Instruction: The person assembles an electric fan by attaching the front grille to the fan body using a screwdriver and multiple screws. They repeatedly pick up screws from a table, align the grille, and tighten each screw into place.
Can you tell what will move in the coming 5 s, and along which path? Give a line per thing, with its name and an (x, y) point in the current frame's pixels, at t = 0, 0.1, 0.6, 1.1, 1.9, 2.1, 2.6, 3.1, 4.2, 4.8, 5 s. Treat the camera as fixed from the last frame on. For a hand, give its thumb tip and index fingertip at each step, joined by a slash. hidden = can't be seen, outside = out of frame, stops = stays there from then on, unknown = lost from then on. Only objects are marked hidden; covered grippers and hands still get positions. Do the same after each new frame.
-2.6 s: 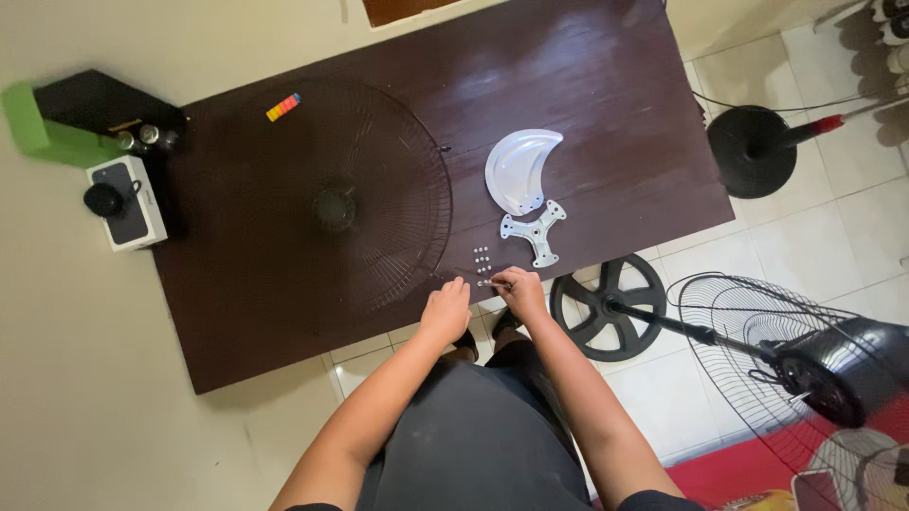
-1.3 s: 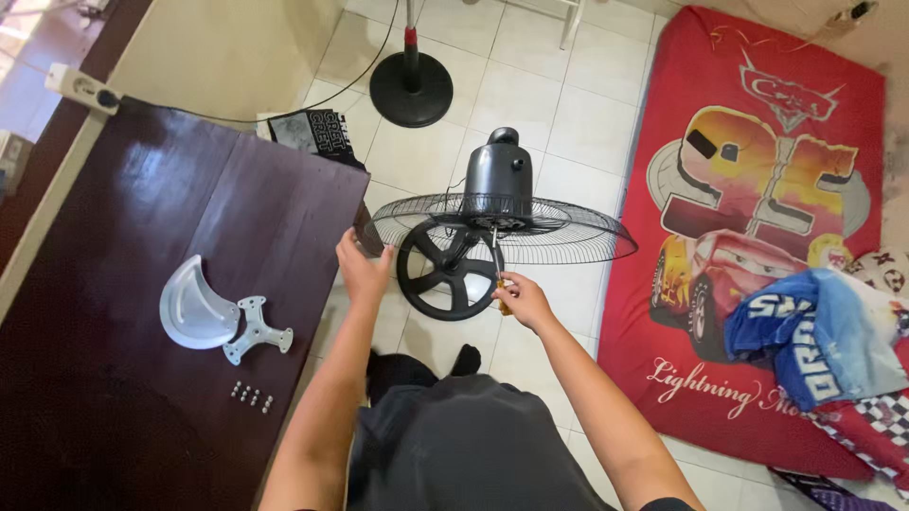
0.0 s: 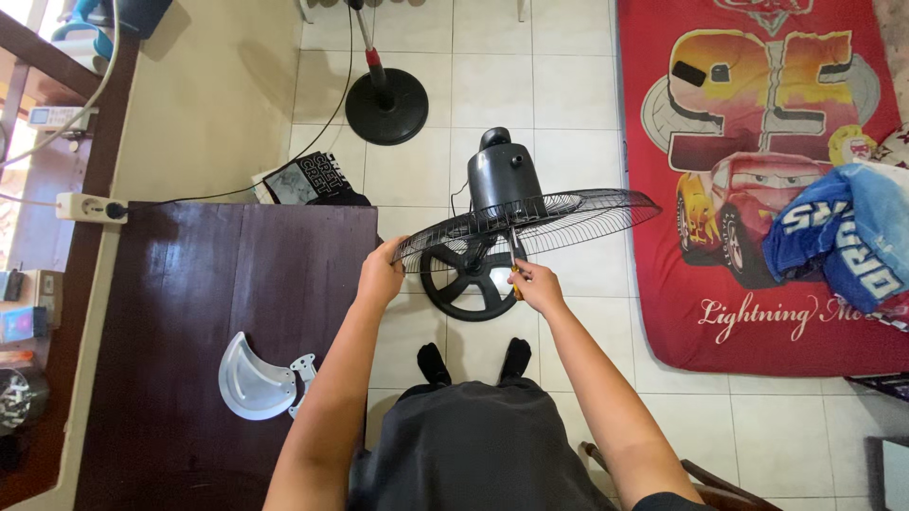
yellow-handled screwdriver: (516, 271) (514, 271) (513, 271) (513, 271) (513, 255) (514, 252) (514, 263) (516, 265) (513, 277) stops
right hand: (513, 273)/(516, 260) (512, 273)/(515, 259) (511, 273)/(515, 260) (510, 272)/(510, 259) (509, 255)/(504, 278) (511, 254)/(515, 269) (513, 266)/(509, 275) (519, 263)/(504, 274) (514, 278)/(506, 283) stops

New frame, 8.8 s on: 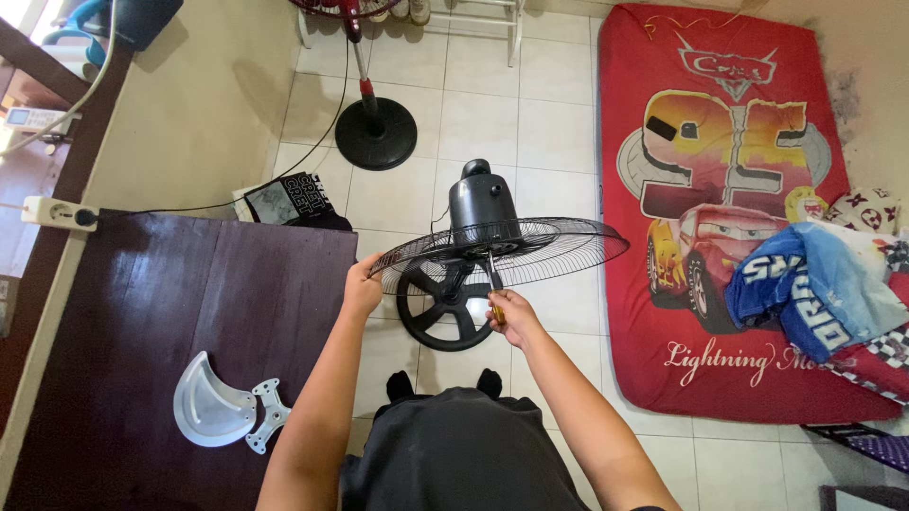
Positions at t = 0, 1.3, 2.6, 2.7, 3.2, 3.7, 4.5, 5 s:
black wire rear fan grille: (498, 248) (496, 251) (495, 254) (492, 259) (498, 276) (515, 285) (512, 270) (510, 259)
yellow-handled screwdriver: (496, 295) (494, 296) (491, 295) (492, 299) (500, 324) (518, 344) (519, 326) (525, 323)
left hand: (380, 270)/(392, 258) (380, 269)/(391, 263) (381, 275)/(390, 265) (380, 278)/(391, 267) (380, 290)/(391, 284) (383, 305)/(393, 296) stops
right hand: (494, 295)/(494, 296) (498, 298)/(484, 305) (490, 297)/(489, 304) (495, 296)/(484, 305) (497, 318)/(497, 301) (506, 318)/(505, 298) (515, 318)/(512, 286) (519, 319)/(516, 287)

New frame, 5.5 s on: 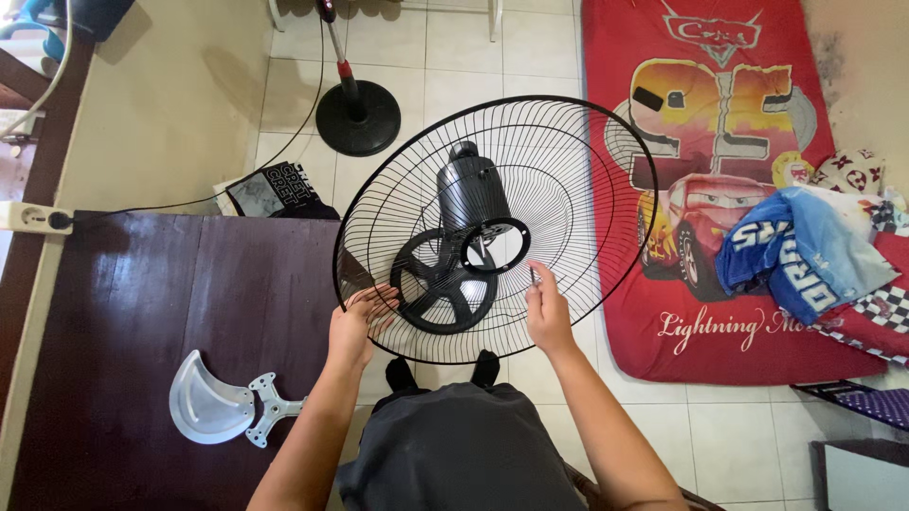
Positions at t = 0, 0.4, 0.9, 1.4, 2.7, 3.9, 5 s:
black wire rear fan grille: (496, 238) (494, 233) (489, 232) (490, 233) (291, 394) outside outside
small silver screw: hidden hidden (496, 264) (493, 264) (377, 383) hidden hidden
left hand: (368, 303)/(385, 287) (360, 302)/(374, 287) (351, 310)/(365, 294) (352, 311)/(368, 294) outside outside outside
right hand: (533, 287)/(531, 260) (498, 285)/(504, 252) (496, 273)/(497, 262) (497, 275)/(494, 262) (386, 386)/(379, 380) outside outside

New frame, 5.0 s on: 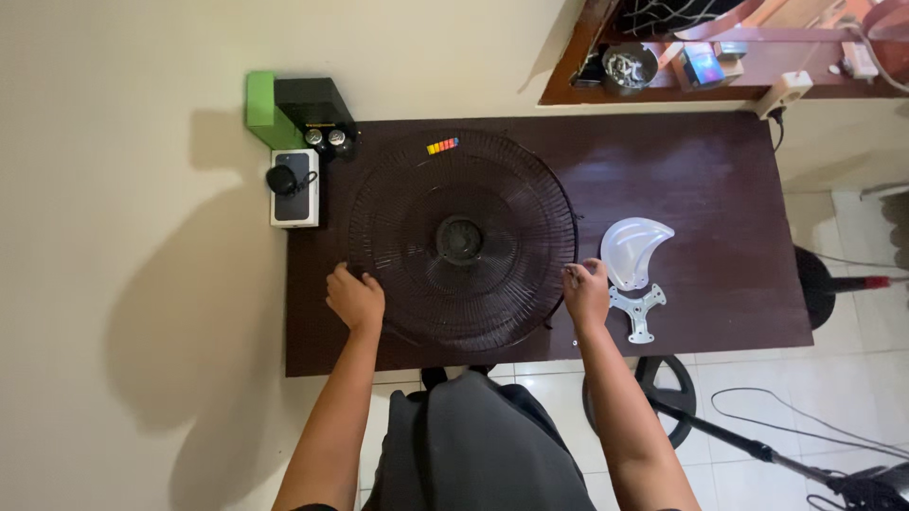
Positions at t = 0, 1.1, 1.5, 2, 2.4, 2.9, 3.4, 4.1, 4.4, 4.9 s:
black wire rear fan grille: (459, 240) (474, 255) (474, 255) (474, 255) (474, 255) (474, 255) (474, 255) (474, 255) hidden hidden
yellow-handled screwdriver: hidden hidden hidden hidden hidden (661, 469) outside outside outside outside
small silver screw: hidden (674, 394) (655, 375) (643, 368) (648, 371) hidden hidden (700, 482) hidden hidden
left hand: (365, 276)/(343, 266) (580, 401)/(591, 390) (563, 394)/(569, 362) (561, 387)/(557, 363) (560, 387)/(557, 358) (621, 403)/(609, 391) (705, 510)/(698, 495) outside outside outside
right hand: (566, 271)/(570, 265) (619, 381)/(623, 376) (602, 372)/(604, 369) (588, 365)/(589, 360) (589, 370)/(594, 357) (672, 454)/(660, 445) outside outside outside outside

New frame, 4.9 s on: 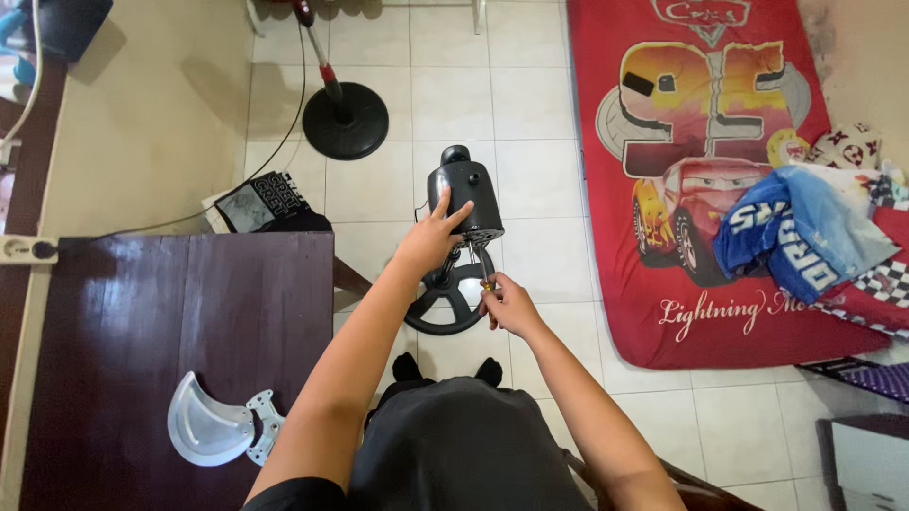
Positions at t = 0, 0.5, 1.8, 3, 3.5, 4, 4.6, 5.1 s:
yellow-handled screwdriver: (487, 282) (479, 285) (460, 278) (456, 281) (456, 272) (456, 271) (456, 281) (453, 278)
left hand: (459, 241)/(471, 203) (459, 240)/(472, 201) (449, 244)/(462, 193) (447, 244)/(458, 193) stops
right hand: (483, 291)/(482, 288) (475, 294)/(474, 289) (460, 286)/(458, 285) (459, 283)/(450, 292) (456, 275)/(457, 292) (456, 278)/(461, 287) (458, 284)/(453, 294) (453, 281)/(455, 295)

